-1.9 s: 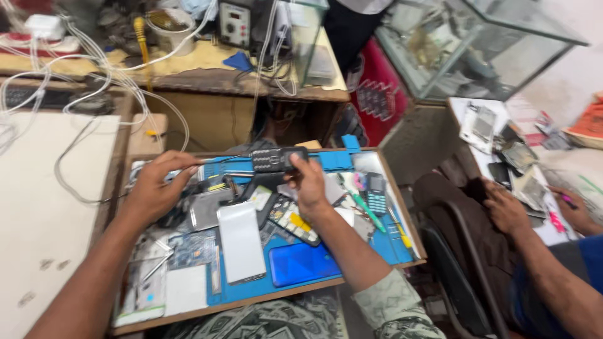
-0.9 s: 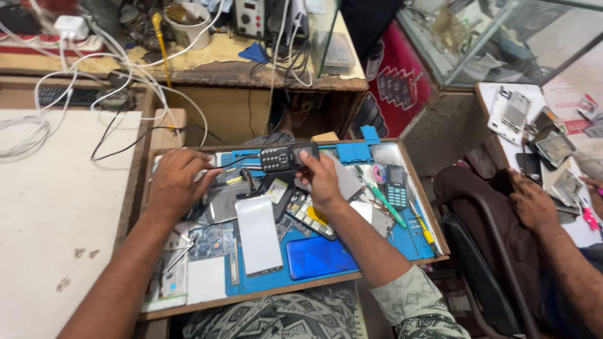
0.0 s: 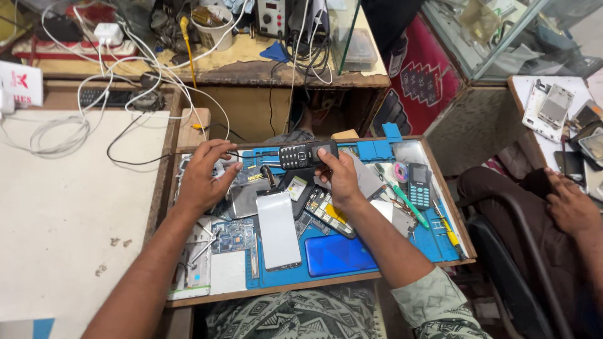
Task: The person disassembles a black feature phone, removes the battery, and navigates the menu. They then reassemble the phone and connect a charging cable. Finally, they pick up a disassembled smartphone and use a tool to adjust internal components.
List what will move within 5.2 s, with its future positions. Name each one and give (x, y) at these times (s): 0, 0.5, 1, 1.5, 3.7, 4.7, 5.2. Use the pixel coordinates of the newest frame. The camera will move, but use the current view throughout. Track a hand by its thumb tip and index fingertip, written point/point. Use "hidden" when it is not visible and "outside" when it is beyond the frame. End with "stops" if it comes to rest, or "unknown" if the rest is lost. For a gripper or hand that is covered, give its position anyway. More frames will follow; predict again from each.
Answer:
black feature phone: (308, 154) (315, 149) (318, 146) (327, 140) (303, 156) (306, 157) (293, 173)
black charging cable: (162, 157) (158, 160) (164, 156) (166, 161) hidden (209, 165) (209, 165)
left hand: (239, 166)/(234, 148) (198, 141)/(210, 131) (187, 137)/(214, 132) (217, 154)/(214, 144) (251, 166)/(248, 161) (281, 185)/(276, 167) (275, 176)/(276, 163)
right hand: (322, 151)/(316, 158) (326, 147)/(321, 151) (335, 141)/(326, 146) (348, 136)/(334, 143) (322, 154)/(311, 159) (325, 154)/(315, 160) (310, 176)/(304, 176)

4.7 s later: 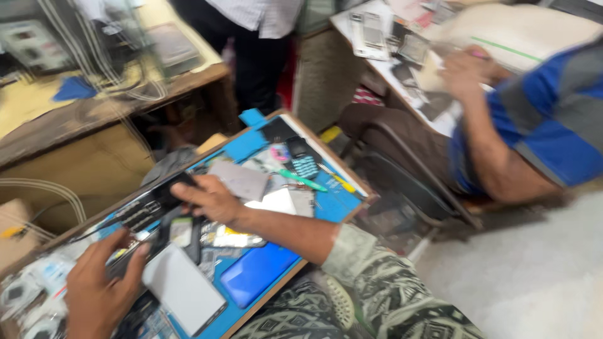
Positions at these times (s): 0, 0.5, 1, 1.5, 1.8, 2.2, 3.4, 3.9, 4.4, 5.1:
black feature phone: (158, 202) (141, 236) (148, 237) (149, 238) (147, 234) (140, 239) (116, 266) (145, 255) (140, 262) (140, 286)
disassembled smartphone with yellow tape: (236, 235) (236, 235) (236, 235) (236, 235) (236, 235) (236, 235) (236, 235) (228, 227) (252, 226) (227, 263)
left hand: (145, 249)/(126, 233) (127, 248)/(123, 230) (127, 255)/(125, 246) (126, 253)/(124, 250) (123, 249)/(121, 246) (151, 253)/(129, 227) (103, 241)/(127, 213) (137, 225)/(132, 207) (145, 225)/(126, 229) (202, 249)/(242, 241)
right hand: (178, 188)/(174, 197) (169, 224)/(166, 224) (164, 241)/(174, 231) (165, 242)/(173, 229) (163, 228)/(174, 224) (167, 219)/(182, 215) (207, 217)/(204, 212) (238, 255)/(239, 213) (263, 246)/(248, 209) (243, 249)/(236, 209)

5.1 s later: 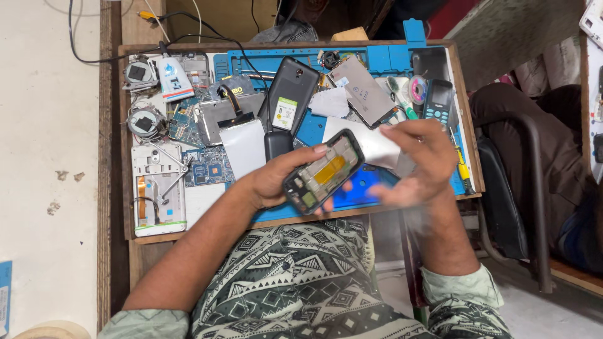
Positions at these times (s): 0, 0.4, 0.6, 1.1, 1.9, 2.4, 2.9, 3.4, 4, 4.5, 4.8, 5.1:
disassembled smartphone with yellow tape: (324, 171) (333, 158) (332, 155) (340, 159) (341, 154) (342, 154) (335, 157) (340, 157) (333, 159) (336, 154) (344, 163) (344, 164)
small thin metal tool: hidden (354, 136) (361, 128) (362, 123) (320, 168) (312, 178) (309, 183) (307, 188) (325, 155) (308, 176) (364, 120) (382, 119)
left hand: (323, 146)/(351, 161) (311, 116)/(359, 120) (300, 114)/(356, 116) (313, 119)/(363, 128) (330, 131)/(356, 134) (329, 132)/(356, 127) (327, 133)/(355, 130) (326, 136)/(351, 131) (326, 134)/(350, 129) (322, 131)/(347, 124) (331, 138)/(354, 125) (327, 135)/(360, 129)
right hand: (367, 171)/(386, 129) (367, 146)/(357, 137) (371, 137)/(368, 128) (369, 128)/(373, 121) (331, 171)/(336, 170) (324, 177)/(330, 180) (333, 154)/(341, 161) (314, 190)/(317, 189) (326, 160)/(336, 160) (316, 180)/(324, 179) (365, 123)/(373, 126) (387, 122)/(396, 119)

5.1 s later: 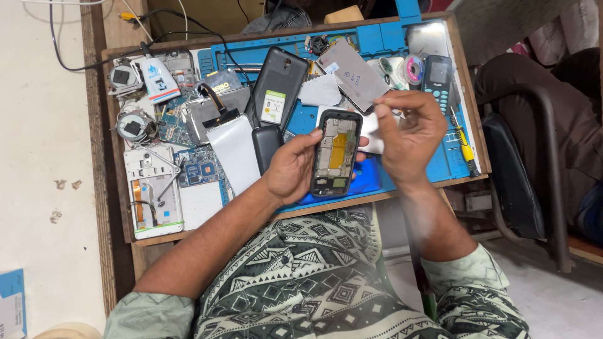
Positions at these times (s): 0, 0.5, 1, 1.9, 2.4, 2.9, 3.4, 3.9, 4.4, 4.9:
disassembled smartphone with yellow tape: (336, 153) (324, 153) (321, 155) (319, 160) (324, 159) (322, 161) (309, 127) (320, 132) (258, 100) (209, 110)
small thin metal tool: (374, 104) (327, 115) (325, 118) (310, 131) (326, 132) (358, 141) (373, 138) (379, 131) hidden hidden
left hand: (316, 125)/(352, 116) (281, 120)/(334, 122) (276, 123)/(333, 122) (281, 122)/(337, 125) (274, 122)/(339, 127) (273, 120)/(337, 126) (263, 115)/(292, 95) (276, 125)/(299, 100) (228, 100)/(229, 79) (171, 103)/(180, 94)
right hand: (379, 107)/(389, 103) (332, 120)/(338, 118) (328, 121)/(334, 123) (314, 134)/(319, 135) (331, 136)/(342, 136) (361, 143)/(371, 140) (367, 136)/(374, 130) (381, 128)/(386, 123) (387, 122)/(399, 118) (391, 164)/(391, 166)

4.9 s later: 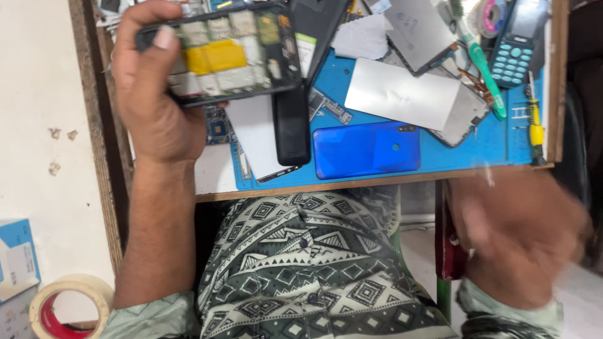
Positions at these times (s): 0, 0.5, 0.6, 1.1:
disassembled smartphone with yellow tape: (221, 55) (232, 70) (234, 66) (272, 58)
left hand: (165, 40)/(178, 25) (192, 49)/(196, 36) (202, 54)/(199, 33) (242, 59)/(230, 35)
right hand: (458, 155)/(458, 158) (410, 213)/(408, 202) (382, 179)/(377, 166) (349, 106)/(347, 96)

